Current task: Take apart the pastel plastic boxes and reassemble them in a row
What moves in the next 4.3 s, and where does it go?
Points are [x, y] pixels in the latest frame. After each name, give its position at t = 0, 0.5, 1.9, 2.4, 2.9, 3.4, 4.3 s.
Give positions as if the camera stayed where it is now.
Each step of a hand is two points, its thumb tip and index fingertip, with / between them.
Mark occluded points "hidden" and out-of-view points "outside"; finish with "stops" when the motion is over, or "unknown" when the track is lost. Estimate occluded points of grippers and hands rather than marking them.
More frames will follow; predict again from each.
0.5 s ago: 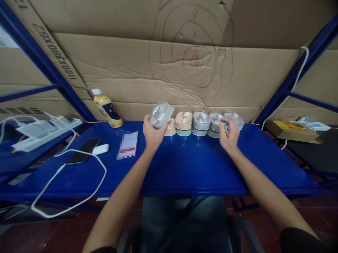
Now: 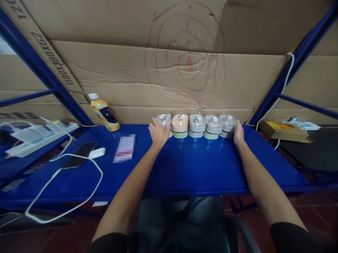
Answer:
grey plastic box with clear lid: [164, 121] [160, 122] [151, 123] stops
grey plastic box with clear lid: [224, 122] [222, 123] [194, 136] [187, 151] [187, 151] [182, 150] [179, 146]
grey plastic box with clear lid: hidden [222, 134] [215, 129] stops
left hand: [169, 124]/[153, 119] [154, 122]/[152, 120] [182, 152]/[177, 129] [188, 167]/[182, 139] [190, 170]/[181, 140] [183, 165]/[183, 145] [177, 148]/[178, 145]

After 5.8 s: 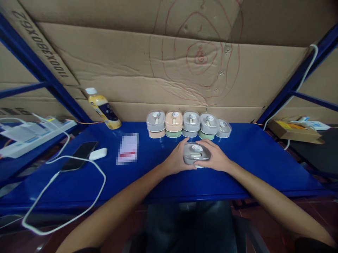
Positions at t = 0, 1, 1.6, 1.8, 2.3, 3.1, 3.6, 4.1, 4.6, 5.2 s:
grey plastic box with clear lid: [196, 153] [254, 137] [240, 127] [243, 128] stops
grey plastic box with clear lid: [223, 129] [223, 129] [223, 129] [224, 129] [227, 142] [190, 152] [187, 142] [192, 152] [193, 153] [203, 156]
left hand: [197, 170]/[189, 138] [193, 160]/[193, 145] [192, 160]/[192, 147] [192, 160]/[193, 148] [192, 160]/[193, 148] [188, 163]/[189, 139] [182, 144]/[185, 142] [191, 165]/[188, 138] [194, 168]/[188, 137] [191, 163]/[189, 140]
right hand: [195, 165]/[194, 143] [252, 138]/[263, 132] [241, 126]/[253, 122] [225, 133]/[227, 121] [220, 141]/[233, 133] [196, 154]/[197, 134] [208, 142]/[208, 129] [199, 162]/[196, 138] [193, 168]/[189, 142] [205, 168]/[203, 145]

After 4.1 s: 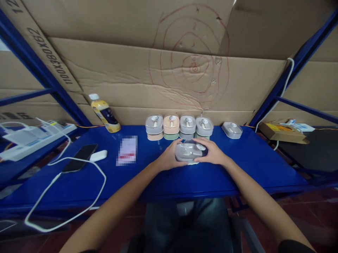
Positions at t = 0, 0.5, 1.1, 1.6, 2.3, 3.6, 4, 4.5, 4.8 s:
grey plastic box with clear lid: [187, 152] [189, 153] [198, 156] [221, 139] [218, 130] stops
grey plastic box with clear lid: [204, 126] [204, 126] [204, 126] [204, 126] [203, 125] [190, 152] [189, 151] [188, 146] [191, 152]
left hand: [187, 165]/[184, 140] [190, 168]/[185, 139] [188, 163]/[186, 142] [186, 159]/[186, 146] [186, 159]/[187, 148] [188, 165]/[186, 140] [186, 157]/[189, 152] [184, 153]/[185, 148] [189, 163]/[187, 144]
right hand: [194, 162]/[192, 139] [189, 167]/[186, 144] [201, 168]/[198, 146] [221, 145]/[227, 135] [197, 131]/[210, 124] [193, 158]/[193, 140] [206, 141]/[206, 134] [209, 139]/[208, 132] [196, 161]/[194, 141]

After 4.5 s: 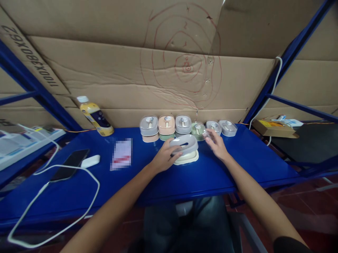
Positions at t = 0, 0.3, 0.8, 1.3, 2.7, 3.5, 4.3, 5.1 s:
grey plastic box with clear lid: [184, 146] [187, 152] [189, 154] [190, 155] [230, 123] stops
green plastic box with clear lid: [198, 131] [198, 131] [198, 131] [198, 131] [198, 132] [191, 154] [183, 148] [189, 154]
left hand: [180, 153]/[182, 149] [186, 163]/[183, 144] [187, 167]/[182, 140] [186, 167]/[183, 142] [183, 156]/[182, 144] [187, 165]/[181, 138] [182, 153]/[181, 148] [187, 164]/[181, 139]
right hand: [205, 138]/[204, 131] [193, 161]/[190, 140] [189, 164]/[186, 144] [193, 169]/[188, 144] [195, 139]/[196, 126] [194, 161]/[187, 140] [204, 145]/[199, 135] [198, 158]/[191, 137]

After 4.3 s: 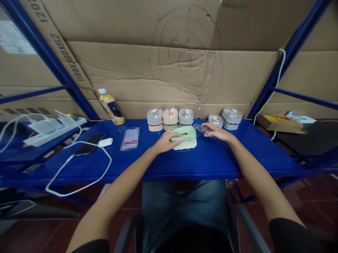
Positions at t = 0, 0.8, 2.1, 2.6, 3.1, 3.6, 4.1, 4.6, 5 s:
green plastic box with clear lid: [183, 135] [188, 140] [189, 142] [203, 131] [198, 124] [199, 124] stops
grey plastic box with clear lid: [186, 116] [186, 116] [186, 116] [186, 116] [186, 116] [189, 114] [184, 139] [183, 139] [182, 128]
left hand: [182, 141]/[183, 137] [187, 152]/[183, 129] [187, 151]/[183, 129] [183, 141]/[182, 134] [183, 141]/[181, 136] [182, 140]/[180, 133] [183, 149]/[180, 129] [184, 148]/[183, 131] [180, 134]/[179, 131]
right hand: [204, 135]/[200, 127] [197, 146]/[192, 127] [193, 153]/[184, 133] [204, 141]/[206, 126] [193, 124]/[197, 120] [185, 118]/[195, 111] [192, 150]/[185, 130] [190, 135]/[190, 122] [195, 124]/[196, 118]

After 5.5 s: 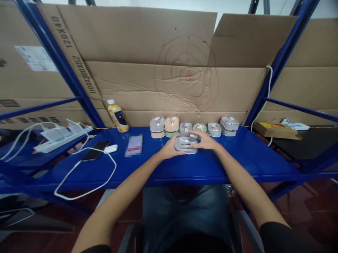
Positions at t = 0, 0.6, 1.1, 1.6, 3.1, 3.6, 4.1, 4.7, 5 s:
grey plastic box with clear lid: [186, 143] [185, 144] [212, 118] [213, 122] stops
grey plastic box with clear lid: [185, 128] [185, 128] [185, 128] [186, 130] [186, 145] [184, 137] [187, 144] [187, 143] [191, 139]
left hand: [186, 154]/[183, 135] [185, 155]/[180, 135] [184, 144]/[186, 136] [193, 141]/[192, 130] [183, 155]/[186, 144] [181, 142]/[182, 138] [185, 156]/[183, 135] [183, 149]/[181, 133] [176, 134]/[177, 125]
right hand: [189, 147]/[186, 132] [188, 156]/[183, 137] [208, 123]/[219, 115] [207, 125]/[221, 120] [194, 132]/[195, 126] [202, 124]/[202, 120] [189, 152]/[185, 137] [191, 154]/[186, 136] [191, 147]/[194, 132]

